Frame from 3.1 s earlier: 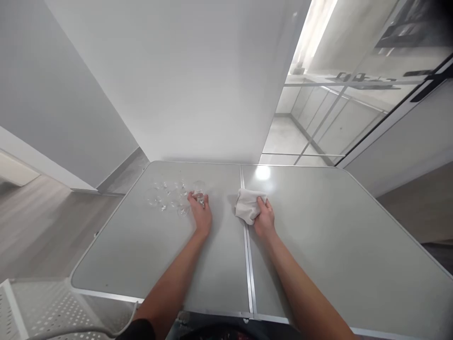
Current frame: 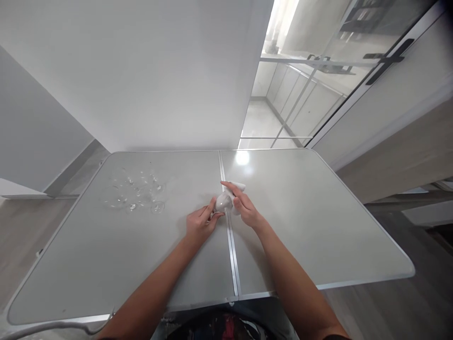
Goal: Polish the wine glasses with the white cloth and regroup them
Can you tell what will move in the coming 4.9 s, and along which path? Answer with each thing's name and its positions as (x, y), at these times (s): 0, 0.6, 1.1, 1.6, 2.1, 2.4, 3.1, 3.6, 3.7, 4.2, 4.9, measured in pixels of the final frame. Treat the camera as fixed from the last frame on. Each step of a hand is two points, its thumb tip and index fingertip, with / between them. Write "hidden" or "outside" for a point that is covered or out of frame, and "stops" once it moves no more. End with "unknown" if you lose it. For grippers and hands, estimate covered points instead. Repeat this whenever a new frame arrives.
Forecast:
white cloth: (229, 197) (231, 198) (231, 198) (230, 199) (234, 197) (231, 200) (227, 197) (222, 188) (217, 194) (229, 199) (228, 198)
left hand: (220, 212)/(216, 198) (221, 213)/(217, 198) (223, 214)/(218, 199) (223, 214)/(218, 199) (225, 216)/(220, 200) (225, 214)/(219, 200) (221, 208)/(221, 214) (220, 210)/(217, 219) (220, 212)/(216, 220) (224, 213)/(221, 215) (226, 218)/(222, 217)

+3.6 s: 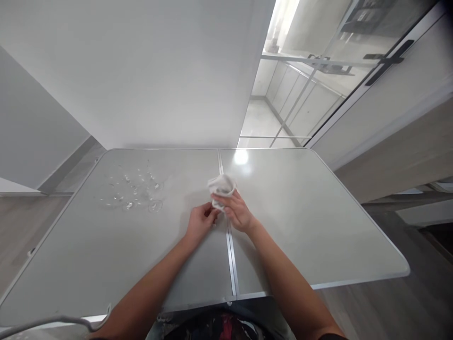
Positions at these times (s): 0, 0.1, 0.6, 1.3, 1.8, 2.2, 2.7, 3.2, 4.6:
white cloth: (221, 187) (216, 192) (227, 198) (227, 197) (213, 209) (214, 207) (217, 203) (216, 222) (209, 209)
clear wine glass: (220, 198) (218, 202) (223, 202) (223, 207) (209, 197) (210, 194) (213, 196) (206, 198) (200, 202)
left hand: (218, 209)/(215, 218) (218, 211)/(214, 219) (223, 212)/(220, 214) (224, 217)/(220, 216) (209, 205)/(207, 216) (207, 206)/(212, 207) (208, 205)/(202, 205) (205, 206)/(208, 189) (212, 209)/(202, 192)
right hand: (227, 206)/(213, 197) (220, 213)/(209, 205) (242, 188)/(228, 178) (230, 194)/(224, 187) (215, 200)/(208, 198) (213, 203)/(209, 195) (216, 199)/(215, 195) (212, 212)/(209, 213) (209, 209)/(208, 205)

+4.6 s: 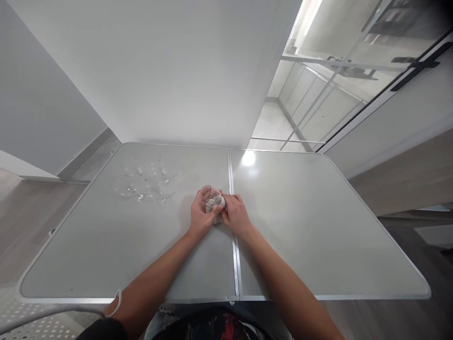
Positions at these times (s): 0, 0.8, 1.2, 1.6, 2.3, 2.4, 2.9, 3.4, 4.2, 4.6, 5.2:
white cloth: (217, 207) (219, 218) (226, 201) (229, 195) (221, 205) (222, 204) (223, 195) (221, 194) (206, 193) (217, 206) (219, 193)
clear wine glass: (209, 199) (212, 197) (210, 194) (200, 191) (207, 194) (205, 195) (197, 202) (200, 206) (192, 196) (197, 203) (229, 196)
left hand: (221, 207)/(211, 190) (213, 203)/(214, 190) (205, 198)/(210, 185) (195, 193)/(192, 180) (217, 202)/(206, 185) (217, 199)/(207, 188) (215, 197)/(212, 196) (219, 201)/(215, 200) (212, 197)/(208, 191) (217, 200)/(212, 200) (226, 207)/(223, 218)
right hand: (217, 207)/(216, 203) (217, 207)/(217, 211) (232, 191)/(225, 195) (250, 184)/(243, 185) (230, 193)/(226, 189) (233, 191)/(228, 189) (229, 193)/(225, 188) (230, 194)/(224, 191) (224, 201)/(213, 194) (221, 199)/(214, 197) unknown

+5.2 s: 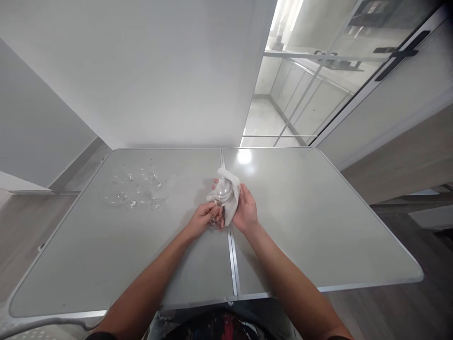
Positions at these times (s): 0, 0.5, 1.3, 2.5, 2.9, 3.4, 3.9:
white cloth: (211, 194) (211, 182) (228, 196) (219, 221) (223, 218) (239, 202) (263, 193)
clear wine glass: (222, 196) (216, 193) (227, 202) (213, 197) (217, 197) (246, 181) (268, 176)
left hand: (219, 208)/(217, 219) (216, 205)/(214, 212) (220, 210)/(217, 218) (211, 202)/(213, 200) (212, 205)/(216, 203) (217, 206)/(217, 194) (218, 208)/(221, 205)

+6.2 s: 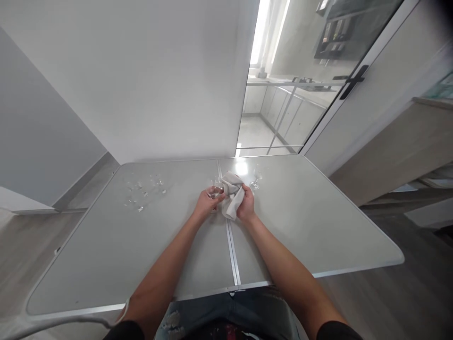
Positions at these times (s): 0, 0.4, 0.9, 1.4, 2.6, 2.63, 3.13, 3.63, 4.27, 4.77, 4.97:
white cloth: (232, 195) (219, 194) (216, 198) (232, 193) (223, 189) (223, 189) (224, 191) (228, 197) (228, 196) (225, 196) (227, 199)
clear wine glass: (215, 191) (206, 192) (209, 200) (211, 195) (216, 194) (216, 194) (219, 194) (223, 200) (224, 199) (221, 197) (225, 201)
left hand: (226, 195)/(219, 197) (219, 196)/(210, 200) (216, 199)/(210, 204) (217, 196)/(210, 198) (220, 197)/(211, 188) (220, 197)/(211, 188) (219, 197)/(212, 189) (228, 205)/(219, 194) (230, 208)/(219, 213) (223, 200)/(218, 189) (232, 211)/(223, 203)
right hand: (242, 183)/(232, 179) (231, 187)/(221, 190) (227, 189)/(225, 188) (241, 183)/(239, 174) (226, 194)/(224, 179) (226, 194)/(224, 179) (229, 190)/(227, 175) (232, 192)/(225, 179) (232, 197)/(223, 180) (232, 184)/(225, 177) (230, 195)/(220, 185)

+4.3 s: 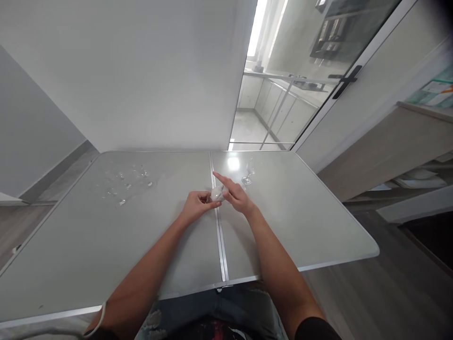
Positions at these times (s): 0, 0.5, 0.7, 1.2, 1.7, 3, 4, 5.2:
white cloth: (218, 191) (215, 191) (217, 194) (222, 198) (220, 193) (212, 175) (220, 182) (210, 186)
clear wine glass: (214, 194) (211, 192) (215, 196) (216, 203) (217, 194) (205, 189) (213, 186) (204, 187)
left hand: (221, 204)/(208, 208) (213, 195)/(208, 184) (222, 206)/(213, 198) (215, 194)/(221, 215) (218, 201)/(212, 190) (199, 184)/(210, 191) (212, 193)/(209, 190) (202, 188)/(199, 189)
right hand: (222, 192)/(214, 174) (223, 179)/(216, 170) (220, 190)/(211, 180) (226, 187)/(213, 185) (223, 177)/(215, 181) (218, 184)/(213, 189) (224, 179)/(221, 181) (209, 193)/(207, 184)

